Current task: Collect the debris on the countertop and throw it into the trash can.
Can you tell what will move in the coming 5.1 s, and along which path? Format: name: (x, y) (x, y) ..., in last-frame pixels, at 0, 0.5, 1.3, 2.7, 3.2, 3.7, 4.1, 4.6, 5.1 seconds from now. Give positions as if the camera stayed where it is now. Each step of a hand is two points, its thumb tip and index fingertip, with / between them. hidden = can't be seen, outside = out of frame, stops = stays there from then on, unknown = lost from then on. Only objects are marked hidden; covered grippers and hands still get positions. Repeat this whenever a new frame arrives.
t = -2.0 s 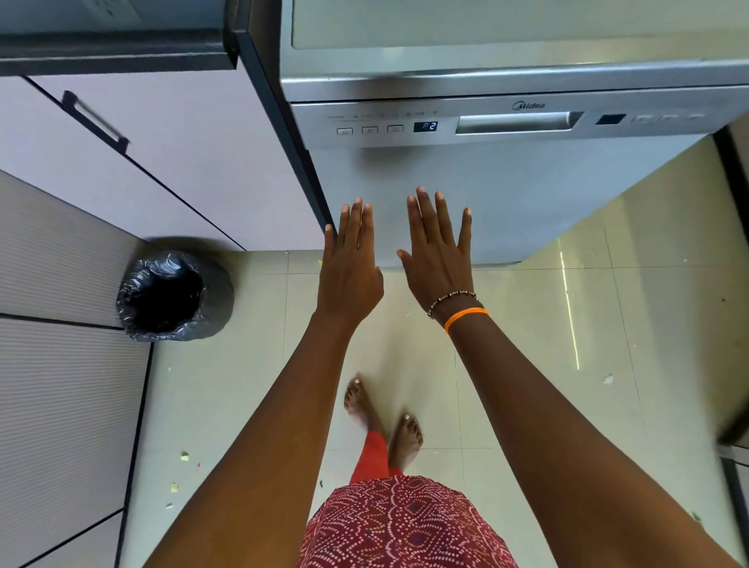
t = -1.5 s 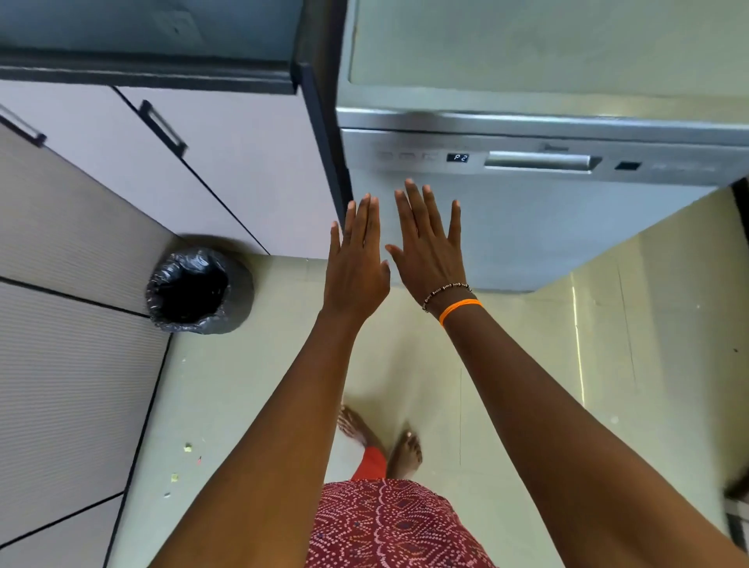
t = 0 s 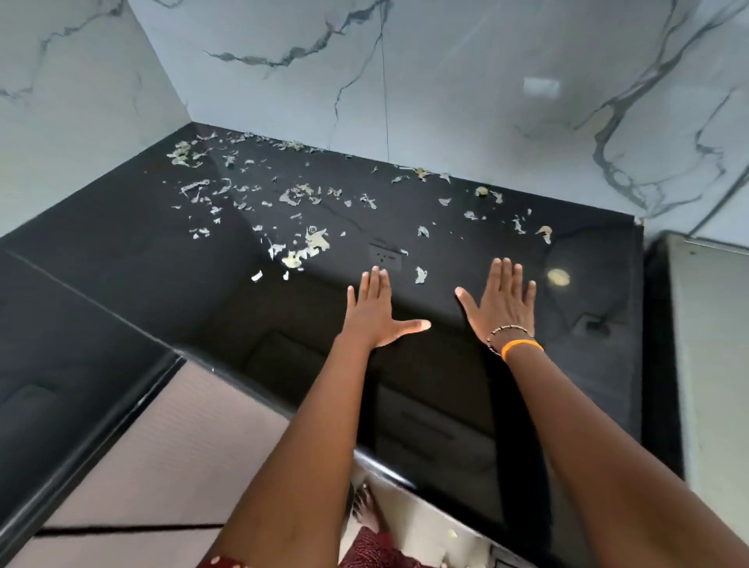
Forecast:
pile of garlic peels: (298, 211) (298, 211) (303, 215) (312, 227) (325, 218) (327, 217) (323, 212) (329, 205) (334, 210)
left hand: (427, 323)/(381, 268) (435, 250)/(401, 211) (430, 226)/(404, 197) (212, 259)/(191, 245) (219, 257)/(199, 244) (203, 250)/(172, 256) (213, 254)/(180, 251) (215, 250)/(187, 243) (166, 242)/(143, 232)
right hand: (461, 287)/(502, 260) (513, 214)/(560, 215) (458, 187)/(474, 179) (247, 290)/(239, 251) (264, 264)/(262, 239) (243, 254)/(250, 225) (260, 248)/(269, 218) (286, 265)/(291, 231) (218, 265)/(206, 237)

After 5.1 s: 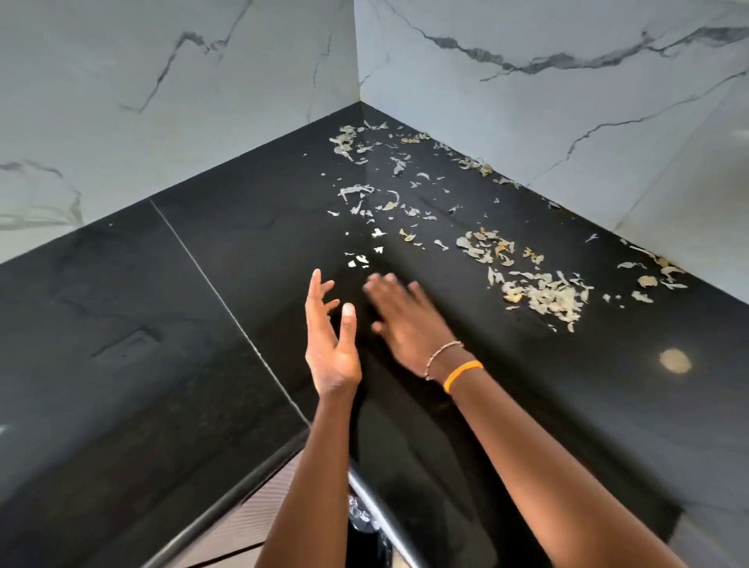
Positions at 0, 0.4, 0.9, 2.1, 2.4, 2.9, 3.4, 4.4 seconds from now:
pile of garlic peels: (509, 267) (475, 248) (472, 245) (456, 218) (465, 217) (460, 197) (454, 180) (477, 189)
left hand: (345, 302)/(315, 270) (276, 258)/(266, 247) (303, 245)/(279, 228) (292, 176)/(299, 191) (304, 168)/(291, 158) (308, 167)/(290, 150) (326, 179)/(310, 155) (330, 178)/(315, 156)
right hand: (377, 322)/(372, 281) (393, 269)/(423, 247) (391, 244)/(423, 226) (309, 199)/(311, 173) (370, 175)/(402, 160) (344, 152)/(367, 138) (318, 137)/(322, 123) (407, 156)/(437, 144)

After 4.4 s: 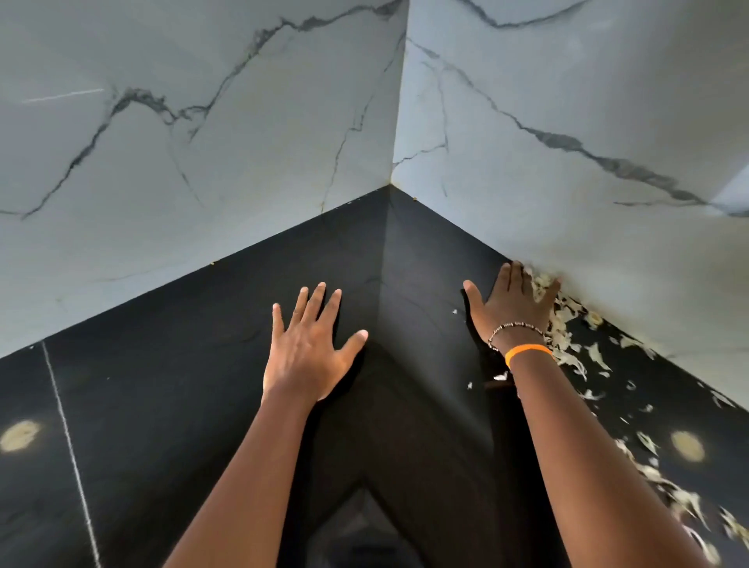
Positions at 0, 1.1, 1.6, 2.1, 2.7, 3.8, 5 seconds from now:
pile of garlic peels: (585, 351) (728, 541) (738, 511) (701, 468) (693, 470) (688, 469) (619, 396)
left hand: (360, 325)/(336, 282) (516, 435)/(482, 353) outside/(652, 501) outside/(672, 449) outside/(671, 441) outside/(674, 444) (637, 468)/(553, 368)
right hand: (471, 283)/(510, 264) (544, 430)/(581, 386) outside/(724, 555) outside outside outside (664, 391)/(699, 361)

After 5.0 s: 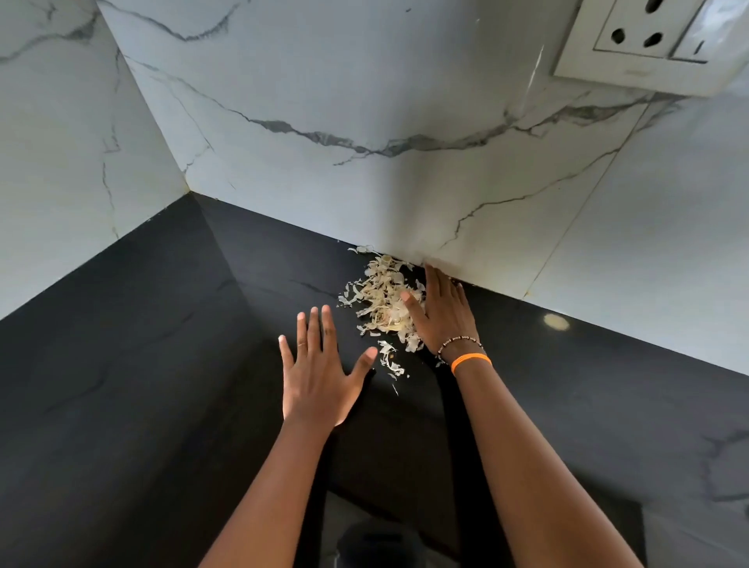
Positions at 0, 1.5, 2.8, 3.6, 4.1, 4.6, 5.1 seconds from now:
pile of garlic peels: (387, 305) (393, 317) (400, 342) (386, 371) (387, 375) (387, 382) (381, 519)
left hand: (369, 348)/(321, 303) (376, 347)/(326, 302) (371, 345)/(323, 301) (362, 339)/(315, 298) (361, 338)/(314, 298) (367, 344)/(329, 306) (372, 494)/(346, 405)
right hand: (405, 290)/(430, 261) (370, 275)/(357, 287) (392, 301)/(384, 285) (359, 297)/(342, 300) (346, 326)/(333, 304) (361, 334)/(343, 315) (360, 495)/(343, 424)

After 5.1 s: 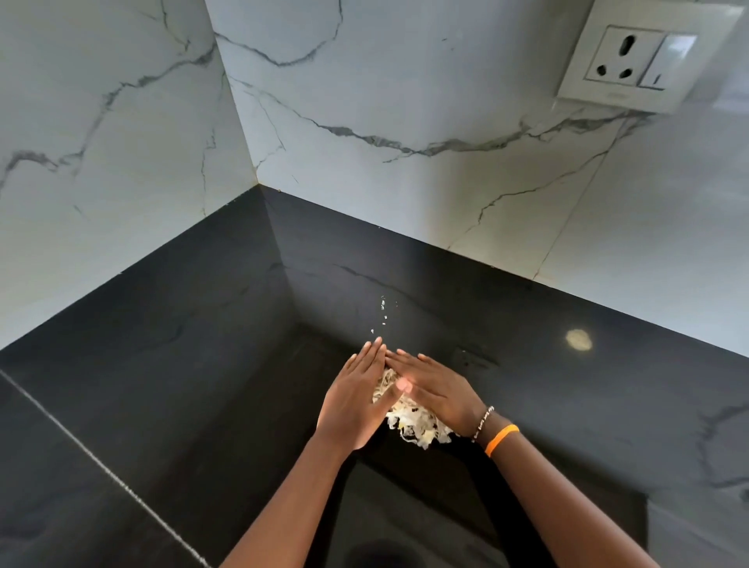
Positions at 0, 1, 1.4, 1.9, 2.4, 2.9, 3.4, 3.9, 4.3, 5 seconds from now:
pile of garlic peels: (412, 412) (418, 435) (417, 437) (415, 438) (425, 458) (390, 447) (404, 447) (404, 449) (400, 438) (404, 436)
left hand: (408, 384)/(386, 340) (384, 430)/(342, 366) (387, 427)/(344, 365) (384, 425)/(342, 364) (378, 424)/(334, 365) (347, 412)/(337, 369) (395, 441)/(353, 385) (398, 516)/(378, 397) (405, 485)/(402, 417) (397, 438)/(387, 451)
right hand: (400, 383)/(383, 353) (401, 337)/(409, 307) (366, 318)/(371, 290) (388, 341)/(371, 333) (411, 399)/(375, 412) (406, 414)/(411, 381) (427, 455)/(453, 388) (423, 507)/(413, 388) (407, 486)/(394, 408) (417, 441)/(410, 415)

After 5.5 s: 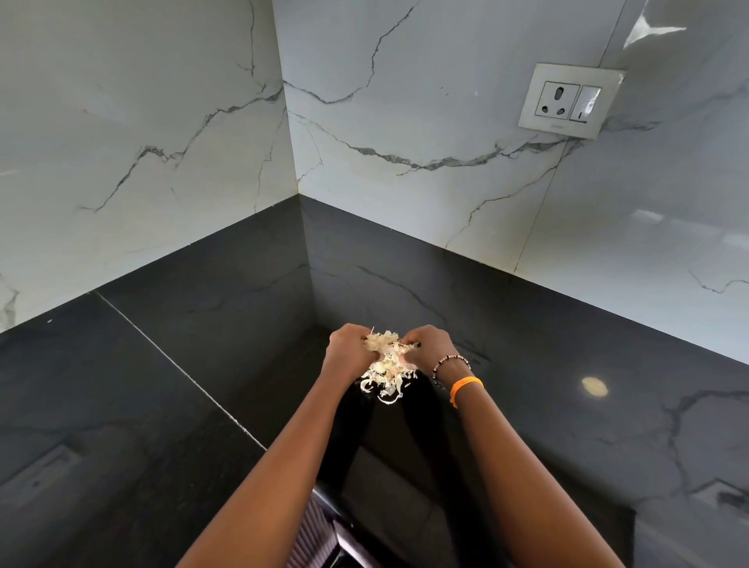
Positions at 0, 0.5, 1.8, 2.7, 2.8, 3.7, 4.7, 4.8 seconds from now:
handful of garlic peels: (378, 342) (373, 348) outside outside hidden hidden hidden hidden
handful of garlic peels: (404, 349) (409, 349) outside outside hidden hidden hidden hidden
left hand: (382, 358)/(377, 355) (383, 362)/(373, 365) outside outside outside (300, 552)/(310, 531) (340, 380)/(351, 365) (343, 375)/(354, 363)
right hand: (406, 355)/(399, 344) (409, 360)/(410, 349) outside outside outside (346, 513)/(326, 504) (414, 403)/(460, 372) (398, 393)/(444, 360)

